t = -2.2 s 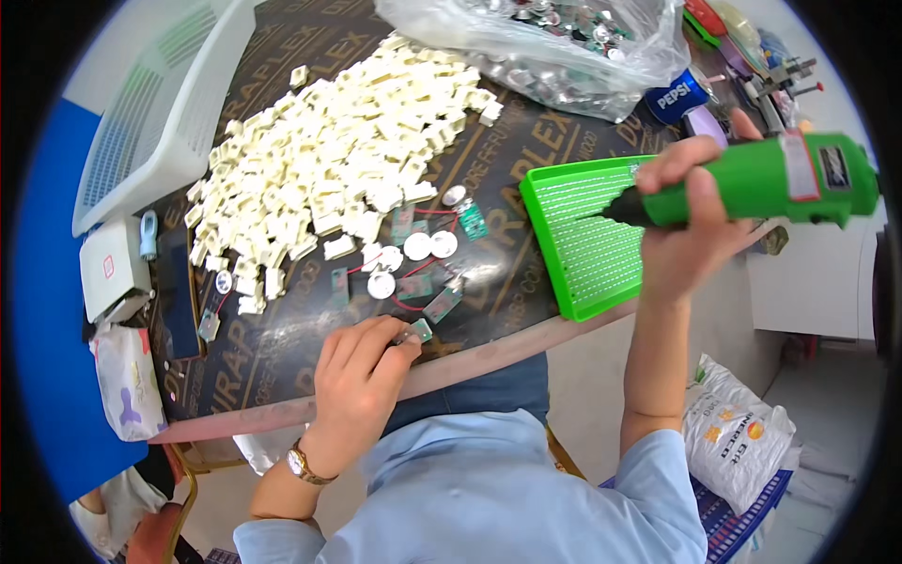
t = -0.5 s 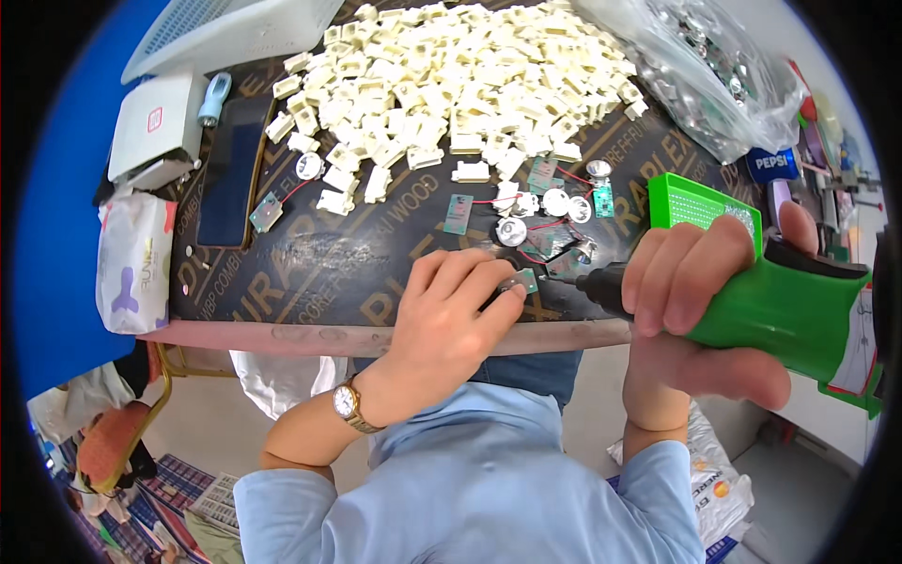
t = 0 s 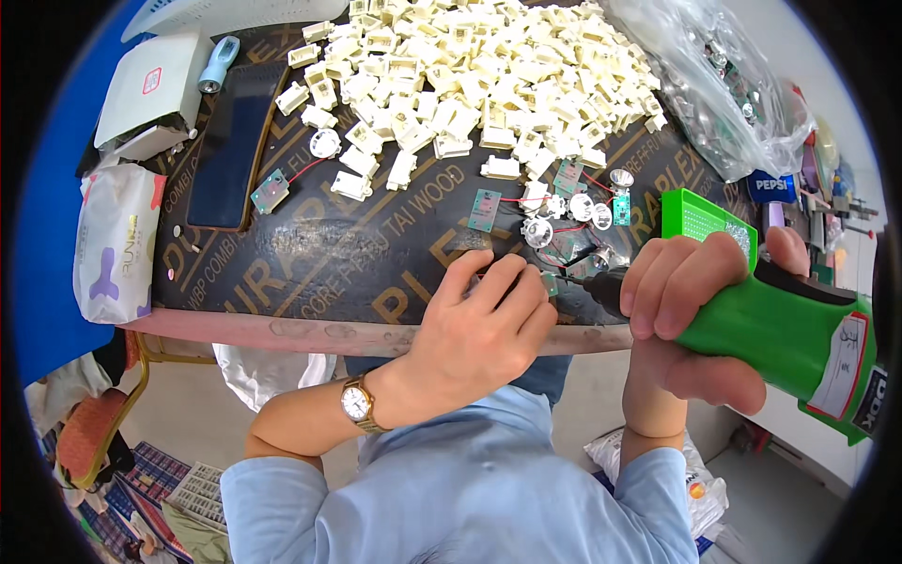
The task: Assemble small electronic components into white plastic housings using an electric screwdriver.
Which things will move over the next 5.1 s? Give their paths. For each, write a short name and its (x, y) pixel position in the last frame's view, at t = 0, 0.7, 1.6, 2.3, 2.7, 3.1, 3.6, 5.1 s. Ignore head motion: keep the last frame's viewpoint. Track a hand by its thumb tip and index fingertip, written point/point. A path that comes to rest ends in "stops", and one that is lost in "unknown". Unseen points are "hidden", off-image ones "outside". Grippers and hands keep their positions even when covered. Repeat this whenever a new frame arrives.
green electric screwdriver: (761, 331) (741, 311) (773, 354) (775, 359) (769, 353) (757, 336) (769, 347) hidden
green circuit board with wired LED reflector: (545, 283) (547, 284) (547, 278) (547, 278) (557, 272) (549, 271) (550, 278) (561, 271)
left hand: (526, 316)/(534, 302) (522, 321)/(530, 300) (448, 300)/(468, 227) (496, 352)/(511, 325) (518, 325)/(540, 294) (517, 325)/(540, 295) (514, 327)/(542, 301) (551, 331)/(563, 288)
right hand: (743, 453)/(773, 200) (710, 434)/(705, 206) (764, 436)/(798, 294) (762, 436)/(795, 289) (732, 466)/(782, 280) (728, 455)/(777, 260) (736, 472)/(798, 245) unknown

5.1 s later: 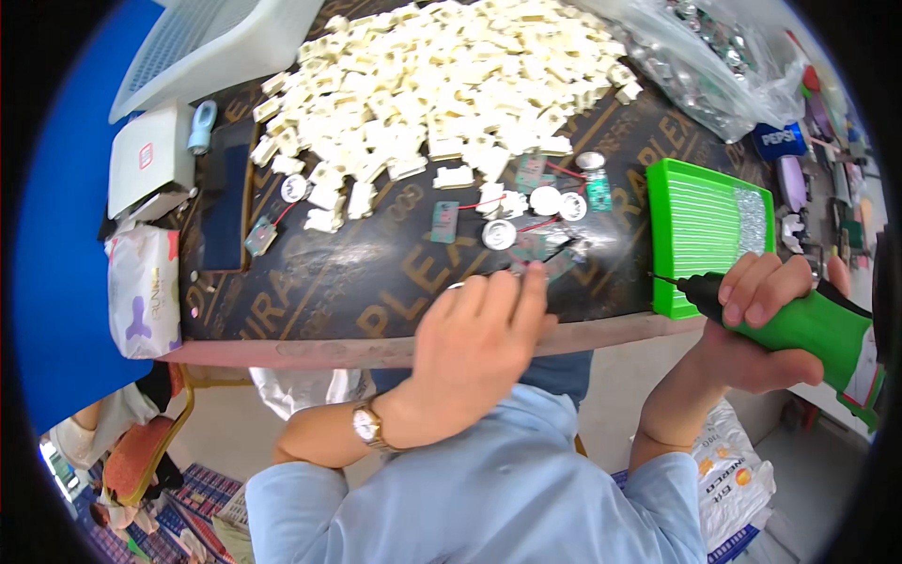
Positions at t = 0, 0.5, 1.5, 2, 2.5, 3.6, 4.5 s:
green electric screwdriver: hidden (834, 237) (826, 259) (664, 358) (589, 367) (605, 370) (641, 375)
green circuit board with wired LED reflector: (527, 271) (460, 316) (474, 289) (470, 290) (461, 289) stops
left hand: (537, 330)/(540, 286) (425, 338)/(444, 315) (449, 323)/(457, 293) (480, 352)/(470, 303) (467, 343)/(468, 295) stops

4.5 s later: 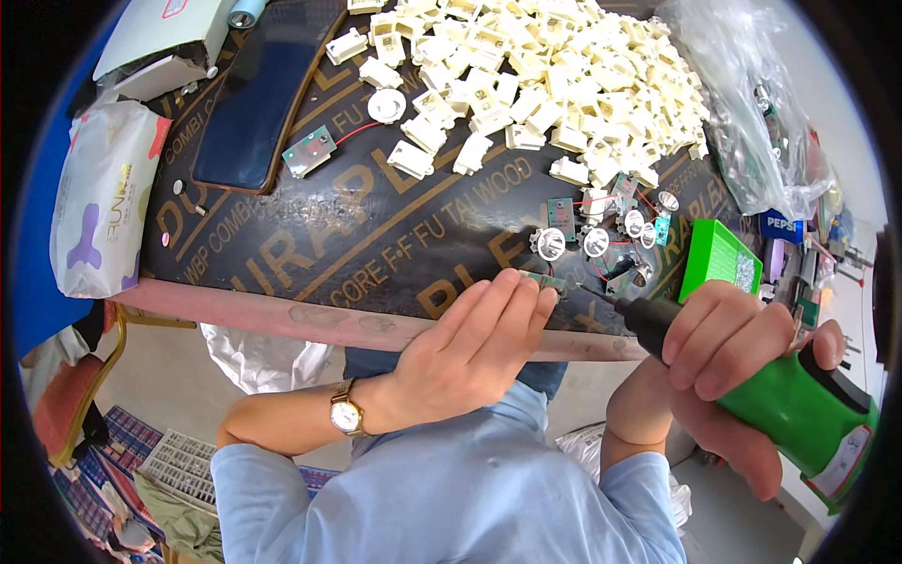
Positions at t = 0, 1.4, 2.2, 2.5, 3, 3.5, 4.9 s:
green electric screwdriver: (768, 395) hidden (774, 397) (768, 400) (764, 399) (760, 415) (772, 400)
green circuit board with wired LED reflector: (545, 285) (509, 290) (535, 308) (531, 307) (556, 299) (554, 298) (547, 289)
white plastic housing: hidden (502, 304) (538, 295) (523, 298) hidden hidden hidden
left hand: (514, 336)/(535, 296) (485, 282)/(499, 289) (498, 334)/(522, 296) (495, 335)/(526, 303) (524, 330)/(548, 301) (522, 330)/(546, 303) (524, 315)/(531, 299)

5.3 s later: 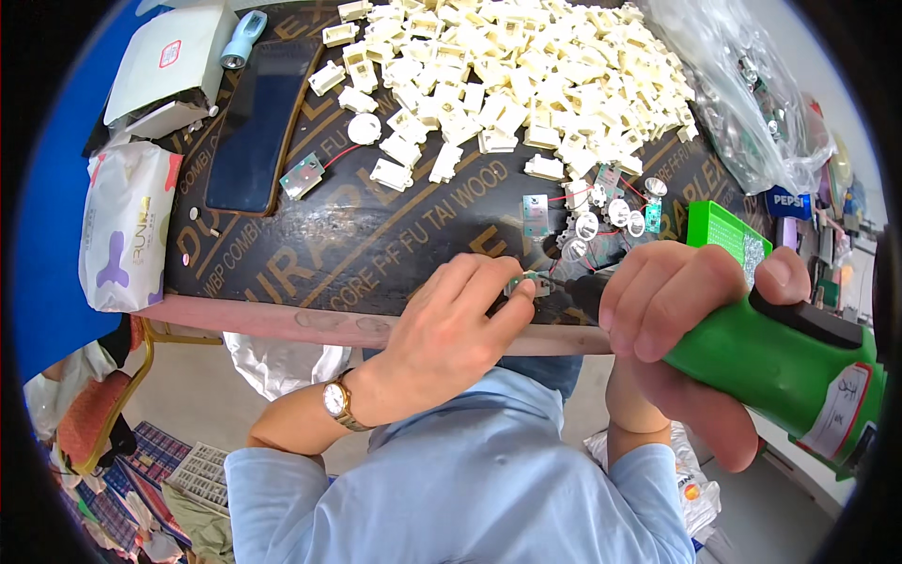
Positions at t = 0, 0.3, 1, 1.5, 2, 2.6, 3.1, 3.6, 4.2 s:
green electric screwdriver: (754, 360) (741, 364) (724, 374) (705, 399) (804, 411) (818, 367) (817, 321) (773, 259) (829, 296)
green circuit board with wired LED reflector: (531, 285) (531, 285) (537, 285) (537, 288) (455, 258) (295, 223) (283, 189) hidden hidden
left hand: (508, 315)/(521, 293) (506, 315)/(524, 291) (506, 317)/(525, 290) (507, 316)/(523, 295) (439, 300)/(440, 282) (311, 237)/(299, 173) (304, 181)/(283, 158) unknown
right hand: (693, 537)/(795, 355) (684, 530)/(784, 319) (680, 516)/(760, 284) (660, 515)/(731, 292) (763, 479)/(804, 238) (771, 379)/(782, 242) (776, 347)/(778, 231) (726, 266)/(741, 190) unknown

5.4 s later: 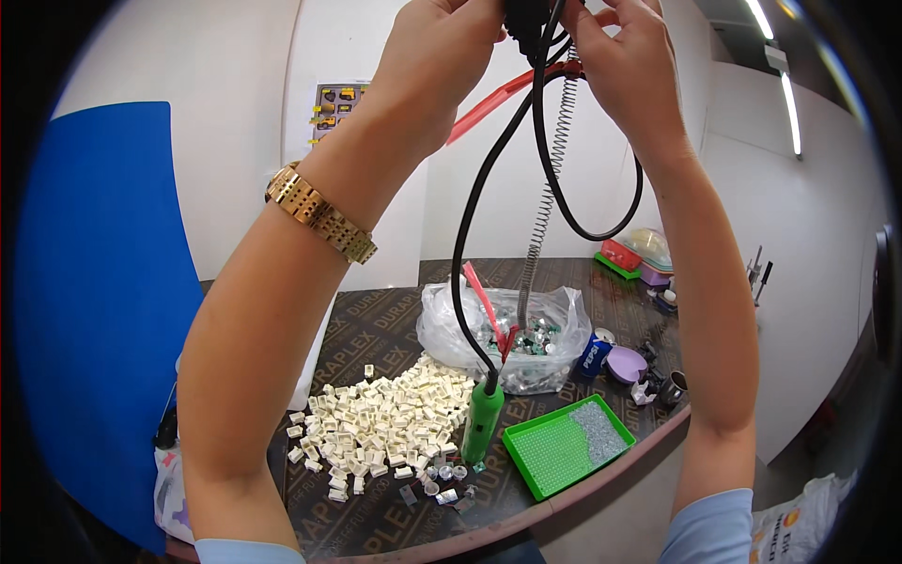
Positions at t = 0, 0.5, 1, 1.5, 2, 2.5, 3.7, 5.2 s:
green circuit board with wired LED reflector: (407, 495) (407, 495) (407, 495) (407, 495) (407, 495) (407, 495) (426, 488) (394, 521)
left hand: outside/(535, 12) outside/(534, 19) outside/(536, 17) (336, 277)/(369, 235) (371, 456)/(395, 437) (335, 456)/(345, 439) (382, 511)/(391, 498) (387, 532)/(386, 513)
right hand: (575, 2)/outside (574, 5)/outside (574, 6)/outside (707, 251)/(704, 212) (407, 473)/(400, 441) (505, 501)/(501, 485) (431, 498)/(411, 486) (414, 530)/(401, 519)

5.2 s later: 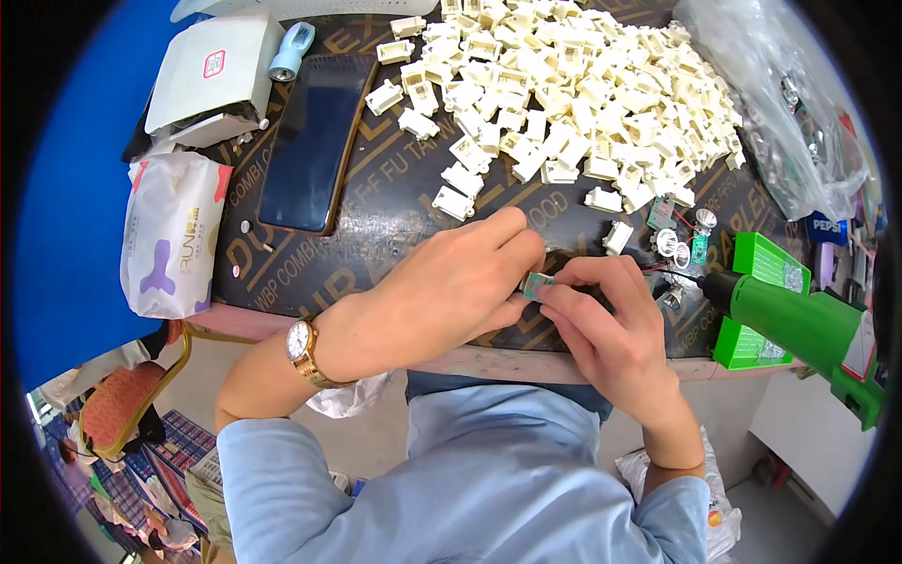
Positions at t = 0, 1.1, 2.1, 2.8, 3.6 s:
green electric screwdriver: (796, 324) (796, 324) (847, 401) (874, 314) (858, 282)
green circuit board with wired LED reflector: (537, 286) (559, 288) (557, 288) (545, 268) (540, 266)
left hand: (514, 298)/(531, 266) (523, 311)/(544, 290) (527, 318)/(545, 303) (532, 283)/(540, 285) (526, 281)/(539, 281)
right hand: (559, 313)/(554, 292) (561, 329)/(555, 291) (846, 419)/(878, 329) (845, 285)/(864, 245) (814, 246)/(839, 224)

